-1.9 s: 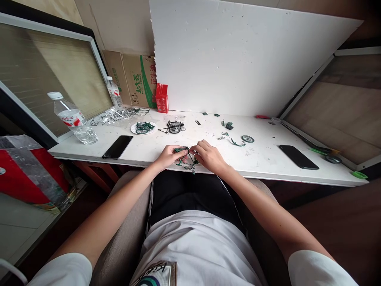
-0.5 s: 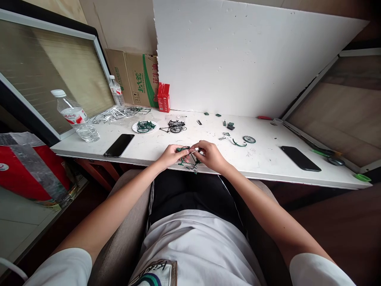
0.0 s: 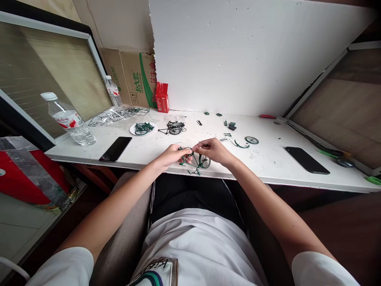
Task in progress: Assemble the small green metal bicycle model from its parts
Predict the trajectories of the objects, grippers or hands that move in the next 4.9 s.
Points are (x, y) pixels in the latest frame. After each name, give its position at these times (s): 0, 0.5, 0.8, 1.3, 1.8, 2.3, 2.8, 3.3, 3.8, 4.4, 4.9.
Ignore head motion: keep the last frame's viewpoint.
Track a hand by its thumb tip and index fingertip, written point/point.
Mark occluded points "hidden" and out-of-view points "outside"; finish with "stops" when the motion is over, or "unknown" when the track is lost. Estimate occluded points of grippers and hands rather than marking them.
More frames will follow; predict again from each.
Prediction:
small thin screwdriver: (197, 148) (199, 144) (198, 144) (206, 131) (197, 141) (196, 145) stops
right hand: (192, 150)/(193, 152) (193, 150)/(193, 152) (192, 150)/(192, 152) (208, 131)/(202, 133) (202, 136)/(200, 138) (197, 142)/(197, 142) (197, 142)/(196, 142) (196, 144)/(194, 139) (198, 144)/(193, 141) (196, 146)/(191, 143) (195, 146)/(193, 145)

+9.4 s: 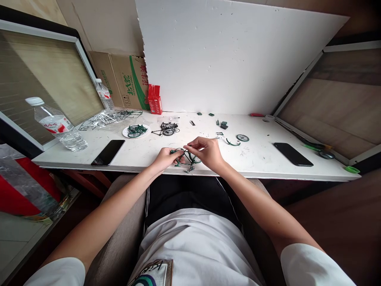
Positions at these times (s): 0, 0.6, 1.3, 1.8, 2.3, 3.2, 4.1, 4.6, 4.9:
left hand: (186, 150)/(184, 156) (186, 151)/(184, 154) (181, 146)/(182, 146) (182, 148)/(185, 148) (182, 151)/(185, 150) stops
right hand: (184, 147)/(189, 149) (186, 145)/(188, 145) (186, 149)/(185, 145) (188, 149)/(186, 147) (187, 151)/(187, 149) (181, 156)/(186, 155) stops

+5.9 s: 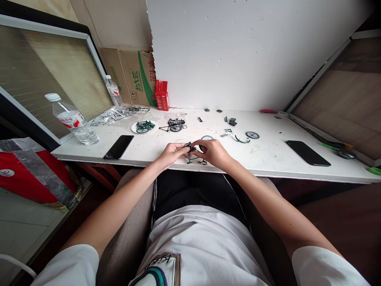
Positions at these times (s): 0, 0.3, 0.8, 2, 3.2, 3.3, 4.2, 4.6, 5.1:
green model bicycle frame with front wheel: (195, 152) (195, 152) (195, 152) (196, 152) (188, 146) stops
left hand: (191, 149)/(193, 149) (191, 149)/(193, 149) (192, 149)/(194, 149) (192, 148)/(194, 146) (189, 143)/(188, 140) (189, 142)/(186, 139) (188, 142)/(185, 139) stops
right hand: (192, 152)/(191, 147) (191, 152)/(191, 147) (192, 152)/(191, 147) (199, 146)/(200, 139) (201, 140)/(202, 138) (199, 140)/(203, 139) (198, 142)/(195, 140) (199, 145)/(191, 143) (196, 147)/(191, 144)

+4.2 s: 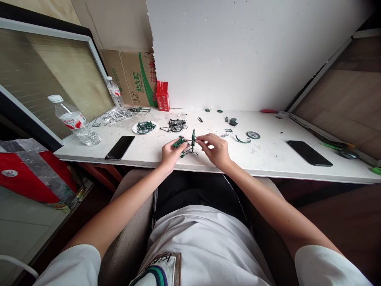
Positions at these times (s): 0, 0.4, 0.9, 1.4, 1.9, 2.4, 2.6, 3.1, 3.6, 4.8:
green model bicycle frame with front wheel: (187, 145) (186, 145) (186, 145) (185, 144) (185, 144) (185, 145) (185, 144) (184, 143) (186, 143) (187, 136)
small thin screwdriver: (197, 141) (196, 143) (195, 144) (194, 146) (194, 146) (194, 146) (194, 146) (207, 138) hidden hidden
left hand: (189, 143)/(186, 140) (188, 143)/(184, 138) (187, 143)/(183, 138) (188, 144)/(183, 139) (187, 144)/(184, 140) (187, 145)/(185, 141) (187, 144)/(184, 140) (180, 138)/(182, 139) (184, 140)/(182, 141) (188, 144)/(183, 137)
right hand: (198, 142)/(195, 140) (199, 146)/(192, 143) (196, 147)/(191, 144) (196, 150)/(193, 149) (196, 150)/(195, 151) (195, 150)/(196, 152) (195, 149)/(196, 151) (208, 139)/(207, 141) (204, 139)/(204, 142) (198, 143)/(200, 141)

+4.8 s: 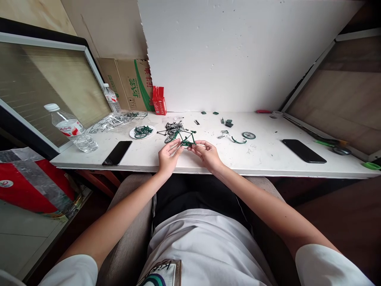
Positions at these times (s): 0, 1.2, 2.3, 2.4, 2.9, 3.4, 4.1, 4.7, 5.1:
left hand: (184, 147)/(180, 140) (185, 149)/(182, 145) (184, 148)/(181, 144) (184, 148)/(181, 145) (184, 148)/(183, 145) (181, 147)/(181, 146) (182, 148)/(182, 146) stops

